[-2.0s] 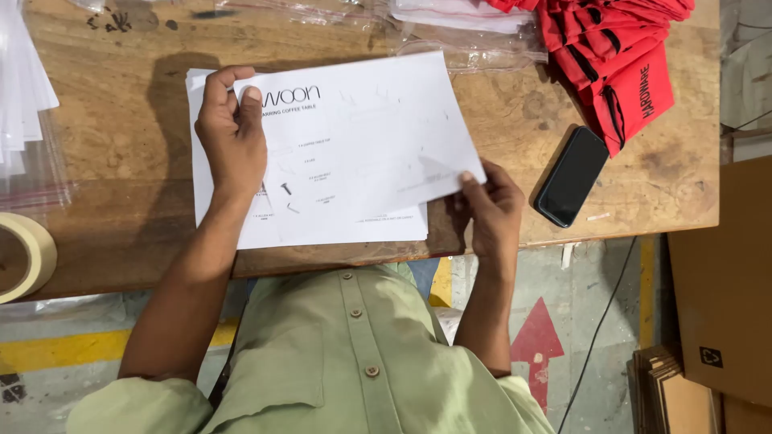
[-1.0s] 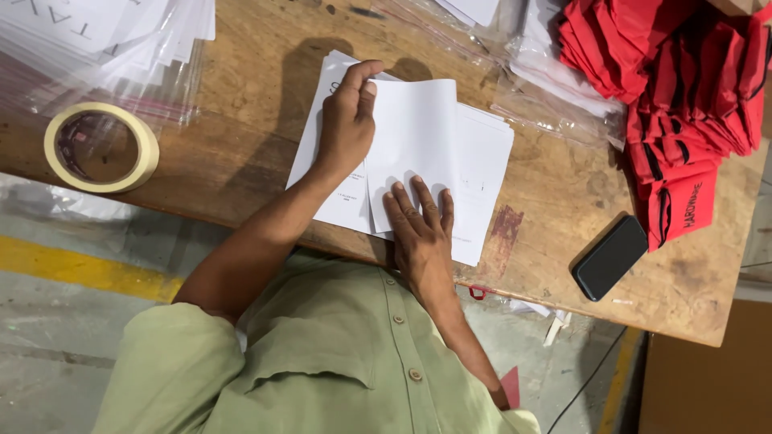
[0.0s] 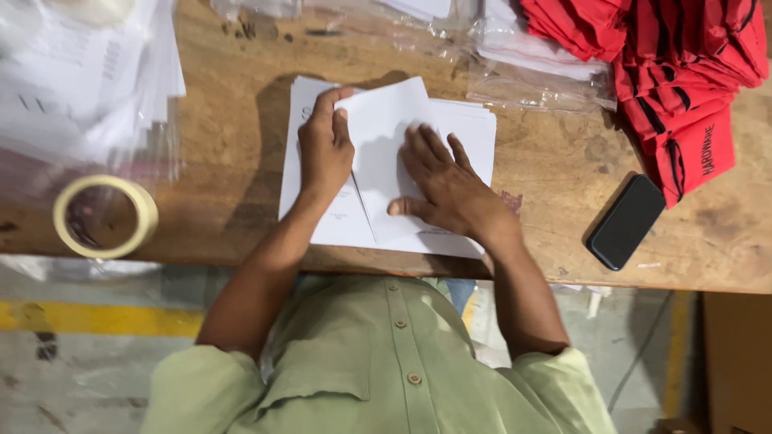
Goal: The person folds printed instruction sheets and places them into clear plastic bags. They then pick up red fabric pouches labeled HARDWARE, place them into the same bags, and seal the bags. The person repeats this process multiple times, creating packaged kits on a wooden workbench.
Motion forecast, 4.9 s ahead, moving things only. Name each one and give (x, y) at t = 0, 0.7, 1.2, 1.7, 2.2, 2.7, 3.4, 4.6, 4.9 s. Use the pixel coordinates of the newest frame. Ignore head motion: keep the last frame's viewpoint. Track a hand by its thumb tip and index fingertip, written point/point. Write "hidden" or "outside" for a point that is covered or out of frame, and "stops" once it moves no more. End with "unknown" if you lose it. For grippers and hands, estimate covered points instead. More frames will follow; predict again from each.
white Swoon instruction sheets: (388, 154) (408, 182) (412, 164) (428, 166) (373, 202) (418, 124) (385, 137) (391, 136) (371, 150)
left hand: (341, 108)/(346, 90) (378, 116)/(376, 96) (374, 112)/(374, 95) (372, 103)/(373, 93) (364, 116)/(359, 85) (409, 205)/(423, 184) (360, 218)/(365, 204) (342, 219)/(344, 211) (343, 220)/(344, 215)
right hand: (389, 215)/(405, 145) (402, 143)/(422, 110) (436, 128)/(444, 103) (483, 183)/(486, 169) (417, 207)/(423, 217) (441, 167)/(444, 151) (427, 188)/(419, 166) (418, 180)/(436, 176) (425, 194)/(404, 163)

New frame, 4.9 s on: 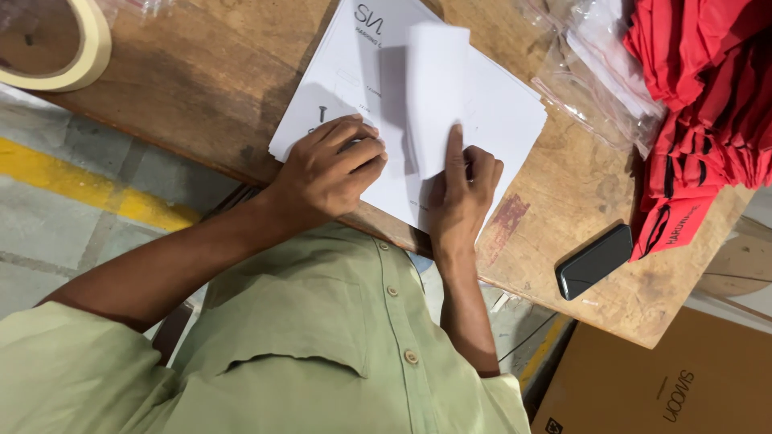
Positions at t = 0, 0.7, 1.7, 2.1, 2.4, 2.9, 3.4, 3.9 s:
white Swoon instruction sheets: (432, 96) (430, 88) (419, 86) (417, 72) (415, 95) (419, 98) stops
left hand: (368, 164)/(374, 158) (373, 162)/(380, 155) (371, 159)/(395, 149) (395, 149)/(424, 121) (386, 153)/(454, 126) (379, 148)/(458, 155) (392, 144)/(454, 162) (399, 138)/(460, 129)
right hand: (454, 171)/(455, 129) (441, 157)/(432, 108) (435, 160)/(420, 111) (426, 165)/(423, 135) (465, 195)/(489, 160) (449, 214)/(449, 167) (445, 201)/(464, 168) (443, 205)/(461, 162)

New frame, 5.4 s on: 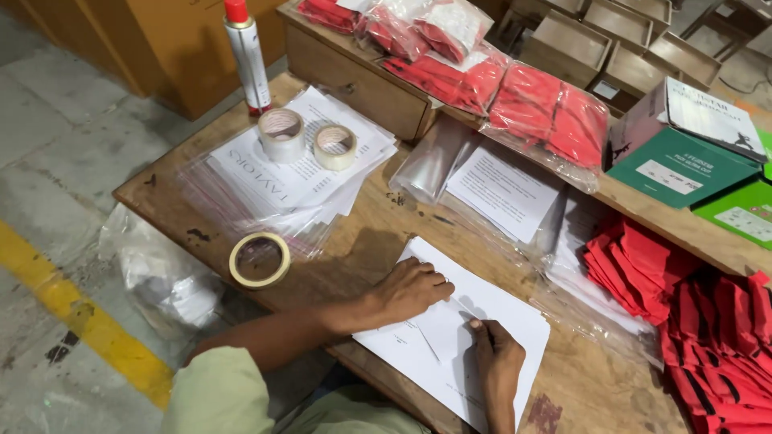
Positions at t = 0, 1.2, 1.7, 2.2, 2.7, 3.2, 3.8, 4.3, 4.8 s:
white Swoon instruction sheets: (444, 325) (435, 308) (399, 218) (469, 319) (558, 341) (523, 335) (488, 357) (483, 353) (477, 349)
red HARDWARE fabric pouch: hidden (623, 247) (480, 262) (447, 267) (441, 276) (445, 282) (447, 296) (459, 290) (451, 287)
left hand: (441, 294)/(441, 290) (410, 281)/(416, 279) (371, 216)/(374, 224) (432, 281)/(449, 276) (493, 333)/(503, 315) (498, 314)/(504, 301) (497, 337)/(498, 321) (422, 325)/(429, 311) (441, 319)/(444, 312)
right hand: (477, 321)/(479, 327) (635, 224)/(639, 231) (525, 303)/(520, 294) (506, 333)/(533, 303) (569, 365)/(577, 349) (539, 352)/(535, 344) (496, 342)/(490, 338) (491, 341)/(482, 342) (484, 333)/(481, 337)

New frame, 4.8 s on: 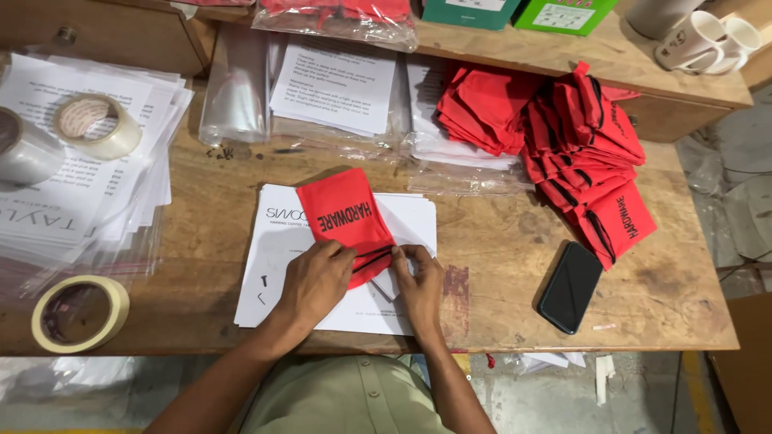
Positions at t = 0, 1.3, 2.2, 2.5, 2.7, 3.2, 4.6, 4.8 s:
white Swoon instruction sheets: (398, 268) (392, 275) (380, 282) (375, 287) (373, 291) (372, 292) hidden hidden
red HARDWARE fabric pouch: (347, 224) (311, 236) (300, 243) (302, 235) (304, 237) (330, 231) (344, 239) (354, 234)
left hand: (351, 261)/(352, 253) (349, 257)/(343, 257) (352, 234)/(347, 233) (355, 237)/(353, 233) (357, 243)/(357, 235) (351, 274)/(358, 262) (369, 293)/(380, 280) (370, 297)/(375, 280)
right hand: (397, 250)/(397, 254) (398, 302)/(400, 276) (392, 306)/(388, 285) (386, 306)/(382, 285) (383, 308)/(378, 289) (383, 286)/(378, 276) (379, 284)/(392, 274) (372, 289)/(390, 280)

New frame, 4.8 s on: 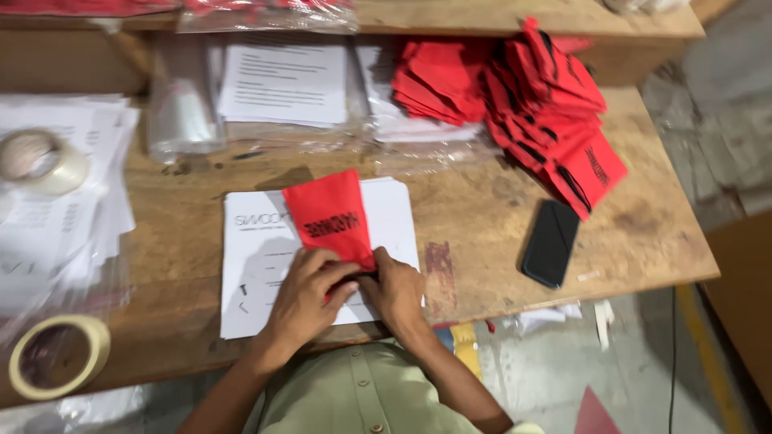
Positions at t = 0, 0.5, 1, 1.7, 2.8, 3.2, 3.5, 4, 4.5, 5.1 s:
red HARDWARE fabric pouch: (330, 225) (345, 224) (557, 107) (561, 100) hidden hidden hidden hidden hidden hidden
white Swoon instruction sheet: (320, 257) (320, 257) (320, 257) (320, 257) (311, 250) (309, 244) (295, 251) (276, 242) (271, 242) (267, 239)
white printed care sheet: (283, 82) (283, 82) (283, 82) (283, 82) (283, 82) (283, 82) (283, 82) (283, 82) (286, 100) (325, 102)
left hand: (356, 286)/(358, 268) (339, 288)/(349, 275) (341, 289)/(344, 268) (341, 290)/(343, 269) (353, 331)/(352, 277) (357, 317)/(351, 276) (378, 326)/(354, 253) (327, 300)/(324, 257) (311, 294)/(316, 255) (317, 296)/(320, 256)
right hand: (360, 276)/(376, 264) (377, 250)/(378, 215) (584, 115)/(581, 124) (539, 114)/(539, 111) (384, 223)/(399, 203) (389, 211)/(384, 215) (386, 209)/(379, 196) (395, 292)/(392, 281) (327, 134)/(320, 89) (382, 122)/(373, 118)

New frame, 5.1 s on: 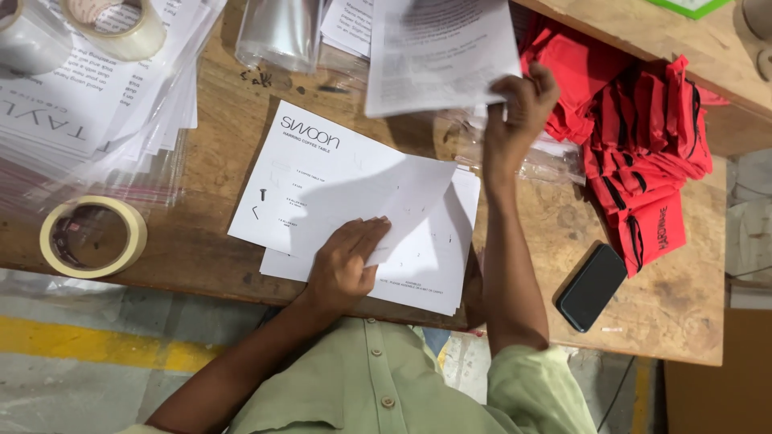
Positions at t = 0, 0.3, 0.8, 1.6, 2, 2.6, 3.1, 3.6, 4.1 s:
white Swoon instruction sheet: (338, 189) (328, 182) (373, 197) (406, 212) (453, 224) (453, 208) (403, 204) stops
white printed care sheet: (442, 51) (496, 120) (451, 250) (393, 220) (450, 221) (447, 206) hidden hidden hidden
left hand: (366, 262)/(384, 223) (361, 231)/(363, 230) (390, 245)/(428, 219) (421, 301)/(453, 252) (372, 201)/(360, 164) (351, 194)/(333, 175) (330, 156)/(322, 118) (321, 141)/(318, 128) (320, 143)/(319, 129)
right hand: (492, 95)/(489, 90) (579, 198)/(578, 179) (495, 224)/(489, 212) (487, 223)/(499, 200) (544, 247)/(560, 234) (507, 218)/(528, 199) (478, 224)/(497, 193) (456, 268)/(489, 221) (456, 271)/(483, 223)

